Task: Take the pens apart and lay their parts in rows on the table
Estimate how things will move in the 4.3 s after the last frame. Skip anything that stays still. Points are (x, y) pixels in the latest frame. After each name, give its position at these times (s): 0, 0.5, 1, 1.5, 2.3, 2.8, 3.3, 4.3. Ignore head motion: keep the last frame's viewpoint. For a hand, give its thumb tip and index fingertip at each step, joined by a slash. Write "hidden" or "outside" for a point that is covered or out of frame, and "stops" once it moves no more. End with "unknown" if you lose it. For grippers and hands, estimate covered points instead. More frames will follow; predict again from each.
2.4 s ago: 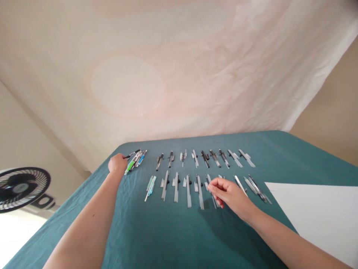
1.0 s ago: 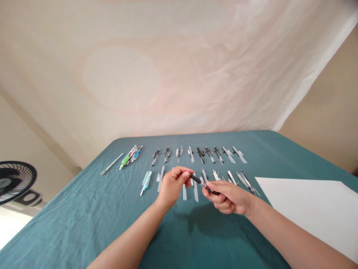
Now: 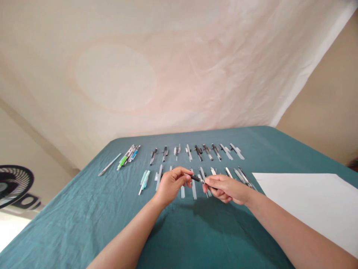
black pen: (202, 182) (199, 179) (200, 178) (198, 176) (195, 176) (194, 171) (171, 162) (202, 197)
left hand: (190, 175)/(193, 175) (192, 176)/(194, 173) (191, 172)/(188, 177) (191, 175)/(193, 169) (183, 168)/(185, 170) (180, 167)/(182, 165) (175, 163)/(176, 163) (205, 189)/(206, 193)
right hand: (207, 180)/(207, 191) (204, 185)/(203, 185) (203, 183)/(199, 180) (204, 180)/(201, 183) (203, 182)/(198, 179) (205, 178)/(203, 179) (205, 179)/(201, 175) (202, 180)/(202, 180)

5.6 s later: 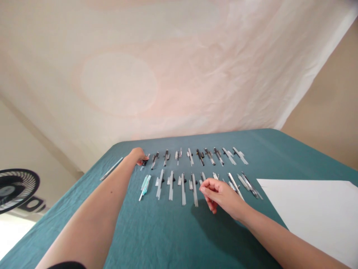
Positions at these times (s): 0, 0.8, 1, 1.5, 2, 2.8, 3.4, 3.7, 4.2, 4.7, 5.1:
translucent gray pen: hidden hidden hidden hidden hidden (182, 166) (194, 179) (194, 191) (194, 191) (195, 185) (197, 190)
right hand: (203, 189)/(203, 193) (203, 190)/(202, 194) (203, 191)/(203, 194) (203, 190)/(203, 193) (203, 189)/(202, 194) (205, 186)/(200, 187) (210, 181)/(206, 179) (201, 195)/(194, 203) (200, 195)/(199, 205) (204, 189)/(199, 199) (208, 191)/(208, 202)

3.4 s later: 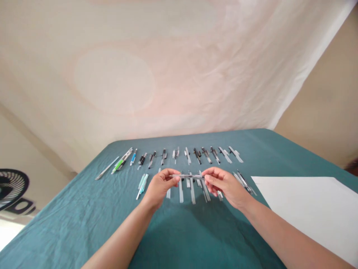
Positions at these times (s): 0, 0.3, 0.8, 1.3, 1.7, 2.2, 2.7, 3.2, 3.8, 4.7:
translucent gray pen: (191, 176) (191, 187) (191, 187) (192, 183) (194, 187) (193, 179) (192, 182) stops
left hand: (181, 178)/(180, 175) (181, 179)/(186, 176) (180, 177)/(182, 177) (177, 175)/(181, 173) (180, 182)/(178, 189) (179, 177)/(182, 180) (181, 179)/(182, 179) (182, 179)/(179, 191) (181, 179)/(176, 194) (182, 177)/(184, 179)
right hand: (206, 178)/(202, 177) (197, 192)/(191, 200) (197, 191)/(196, 201) (200, 185)/(196, 195) (205, 188)/(205, 198) (203, 184)/(198, 184) (201, 188)/(199, 186) (202, 186)/(198, 189) (201, 188)/(199, 188) (198, 191)/(197, 190)

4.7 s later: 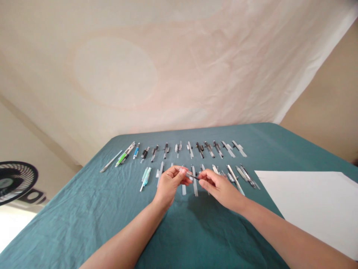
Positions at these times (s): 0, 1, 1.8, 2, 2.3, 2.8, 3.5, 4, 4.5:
translucent gray pen: (194, 176) (180, 170) (199, 199) (198, 200) (200, 200) (197, 193) (135, 177) (132, 180) (128, 182)
left hand: (186, 170)/(187, 172) (179, 166)/(182, 168) (203, 188)/(202, 195) (204, 189)/(206, 197) (204, 190)/(203, 197) (200, 182)/(199, 190) (145, 169)/(141, 175) (138, 175)/(136, 176) (135, 178)/(131, 176)
right hand: (201, 183)/(200, 183) (202, 183)/(199, 183) (202, 183)/(201, 180) (201, 183)/(200, 183) (207, 173)/(205, 177) (199, 189)/(202, 195) (199, 192)/(202, 197) stops

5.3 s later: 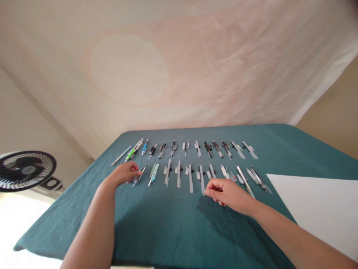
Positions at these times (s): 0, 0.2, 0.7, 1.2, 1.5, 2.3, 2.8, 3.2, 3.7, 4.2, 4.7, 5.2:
blue pen with gray grip: (145, 147) (145, 147) (145, 147) (143, 137) (214, 166) (211, 180) (210, 178) (207, 171) (206, 168) (204, 169) (203, 168) (207, 176)
left hand: (142, 173)/(139, 172) (142, 174)/(139, 173) (143, 151)/(140, 151) (150, 140)/(151, 145) (210, 173)/(207, 171) (197, 173)/(196, 179) (196, 171)/(193, 180) (190, 165)/(188, 172) (191, 164)/(192, 168) (188, 166)/(192, 167) (190, 166)/(193, 169) (194, 174)/(199, 172)
right hand: (208, 192)/(210, 198) (207, 192)/(210, 197) (208, 186)/(211, 192) (210, 184)/(211, 189) (215, 174)/(206, 172) (218, 178)/(215, 190) (216, 179)/(212, 187) (219, 172)/(220, 182) (219, 172)/(220, 180) (219, 173)/(219, 183) (218, 174)/(216, 179) (217, 179)/(213, 188)

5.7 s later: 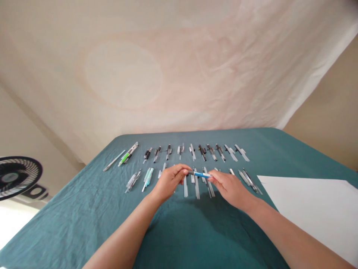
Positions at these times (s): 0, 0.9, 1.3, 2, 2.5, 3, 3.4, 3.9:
blue pen with gray grip: (199, 174) (195, 179) (196, 179) (198, 177) (196, 181) (199, 179) (202, 175) (199, 180)
left hand: (187, 171)/(192, 172) (189, 170)/(190, 169) (189, 170)/(190, 167) (192, 172)/(194, 169) (188, 168)/(187, 169) (175, 161)/(174, 160) (180, 164)/(178, 163) (185, 167)/(185, 166)
right hand: (211, 180)/(209, 183) (204, 187)/(203, 197) (204, 187)/(202, 197) (204, 187)/(202, 185) (204, 190)/(203, 189) (206, 186)/(204, 187) (209, 181)/(204, 180) (206, 188)/(199, 183)

